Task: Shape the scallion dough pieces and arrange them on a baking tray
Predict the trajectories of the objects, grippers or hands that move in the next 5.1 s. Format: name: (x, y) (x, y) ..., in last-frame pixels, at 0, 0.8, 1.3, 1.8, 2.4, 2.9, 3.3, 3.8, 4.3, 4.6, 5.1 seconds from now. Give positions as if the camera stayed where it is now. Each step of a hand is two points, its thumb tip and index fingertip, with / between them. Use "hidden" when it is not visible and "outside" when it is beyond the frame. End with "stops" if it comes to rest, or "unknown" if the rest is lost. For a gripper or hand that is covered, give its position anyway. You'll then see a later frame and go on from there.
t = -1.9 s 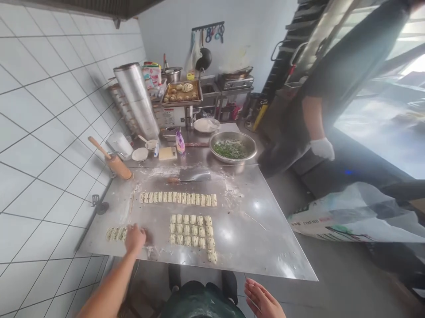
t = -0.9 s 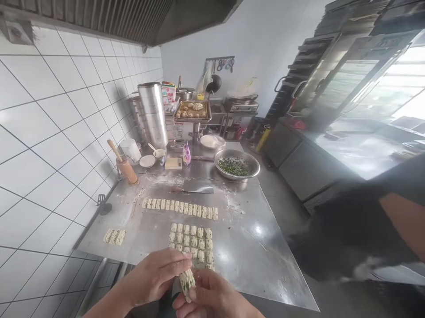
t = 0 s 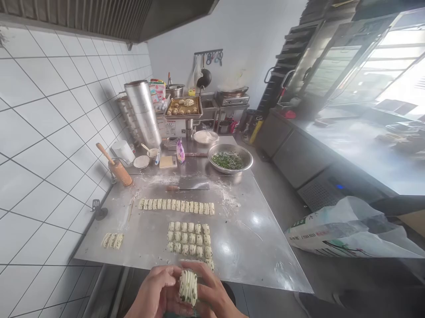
scallion dough piece: (189, 287) (197, 265) stops
scallion dough piece: (118, 240) (118, 240) (118, 240) (132, 238) (185, 270) (187, 285) (191, 275) (195, 287) (190, 265) (192, 262) (192, 261)
scallion dough piece: (112, 240) (112, 240) (112, 240) (112, 240) (112, 240) (112, 240) (112, 240) (112, 240) (112, 240) (112, 240) (114, 232)
left hand: (176, 267)/(185, 272) (199, 266)/(195, 262) (156, 243)/(157, 241) (134, 241)/(135, 235) (167, 274)/(183, 259) (180, 276)/(194, 263) (193, 269)/(199, 272) (188, 268)/(197, 270) (194, 265)/(189, 258) (195, 263)/(191, 260) (118, 232)/(118, 229)
right hand: (201, 298)/(183, 288) (241, 290)/(237, 289) unknown

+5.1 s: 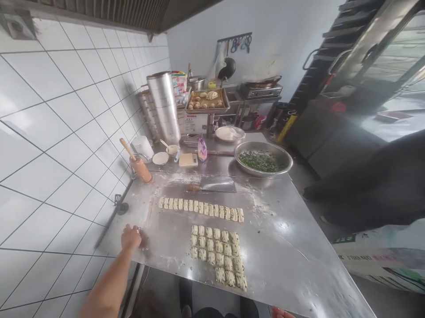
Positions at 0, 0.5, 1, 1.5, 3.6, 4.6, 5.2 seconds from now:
scallion dough piece: (135, 231) (191, 261) outside (229, 309) (211, 275) stops
scallion dough piece: (127, 239) (127, 239) (127, 239) (127, 239) (180, 250) (230, 317) outside
left hand: (139, 233)/(139, 229) (184, 255)/(183, 251) outside/(244, 311) outside (178, 245)/(176, 243) outside outside

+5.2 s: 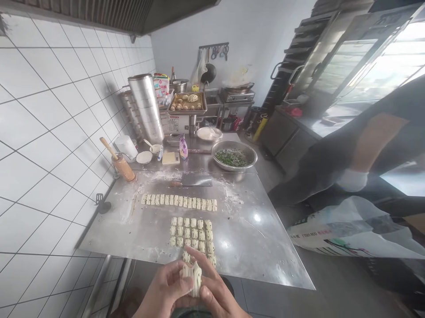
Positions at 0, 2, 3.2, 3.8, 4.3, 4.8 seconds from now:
scallion dough piece: (193, 278) (180, 255) stops
scallion dough piece: (214, 205) (221, 201) (208, 280) (166, 249) (171, 252) (172, 256)
left hand: (191, 270)/(197, 270) (182, 246)/(182, 245) (206, 285)/(213, 280) (175, 249)/(170, 244) (171, 248)/(168, 245) (165, 255)/(166, 261)
right hand: (199, 290)/(187, 295) (222, 197)/(222, 199) (222, 292)/(207, 280) (221, 248)/(219, 248) unknown

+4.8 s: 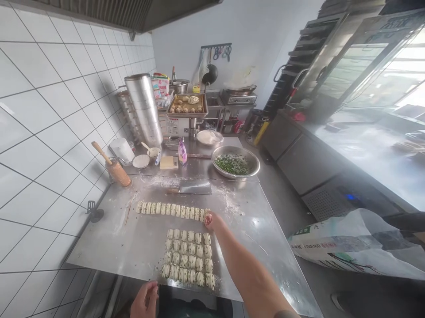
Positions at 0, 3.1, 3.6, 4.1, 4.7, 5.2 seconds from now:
scallion dough piece: (202, 215) (202, 215) (204, 215) (214, 228) (204, 316) (205, 310)
left hand: (157, 279)/(158, 283) (213, 228)/(208, 227) (209, 212)/(207, 212) (217, 227)/(219, 223) (194, 308)/(217, 300) outside

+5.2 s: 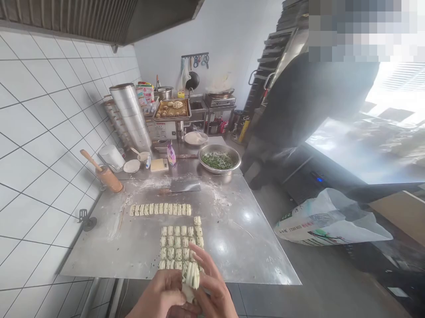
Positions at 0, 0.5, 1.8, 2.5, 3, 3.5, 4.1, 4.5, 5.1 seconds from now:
scallion dough piece: (191, 277) (188, 242) (191, 222) stops
scallion dough piece: (189, 209) (189, 209) (201, 235) (185, 274) (191, 282) (181, 222) stops
scallion dough piece: (184, 209) (184, 209) (184, 209) (184, 209) (184, 209) (184, 209) (184, 207) (197, 212) (193, 286)
left hand: (191, 291)/(194, 286) (194, 241)/(191, 236) (201, 225)/(200, 225) (182, 265)/(190, 262) (182, 269)/(188, 268) (184, 220)/(181, 218) (189, 205)/(186, 206) (197, 212)/(201, 209) (186, 281)/(199, 269)
right hand: (197, 287)/(188, 276) (214, 251)/(207, 255) (218, 253)/(214, 249) (185, 290)/(180, 291) (203, 300)/(193, 294) (219, 253)/(215, 255) (242, 263)/(236, 266) (222, 243)/(217, 246) (197, 293)/(182, 291)

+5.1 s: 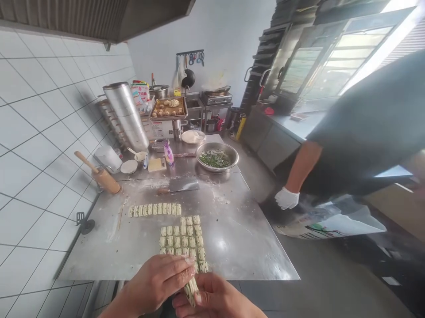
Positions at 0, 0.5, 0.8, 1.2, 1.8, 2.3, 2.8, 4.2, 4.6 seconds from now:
scallion dough piece: (191, 288) (188, 285) (189, 284) (190, 276) (176, 220) stops
scallion dough piece: (179, 209) (179, 209) (179, 209) (179, 209) (179, 209) (178, 205) hidden (184, 295) (165, 228)
left hand: (184, 284)/(197, 271) (198, 289)/(200, 299) (185, 287)/(187, 280) (192, 274)/(195, 266) (178, 217)/(175, 217) (184, 206)/(183, 205) unknown
right hand: (195, 296)/(181, 294) (184, 296)/(179, 296) (197, 289)/(185, 281) (196, 283)/(183, 286) (223, 250)/(220, 254) (234, 257)/(233, 261) (198, 250)/(194, 244) (195, 311)/(180, 310) (204, 255)/(201, 256)

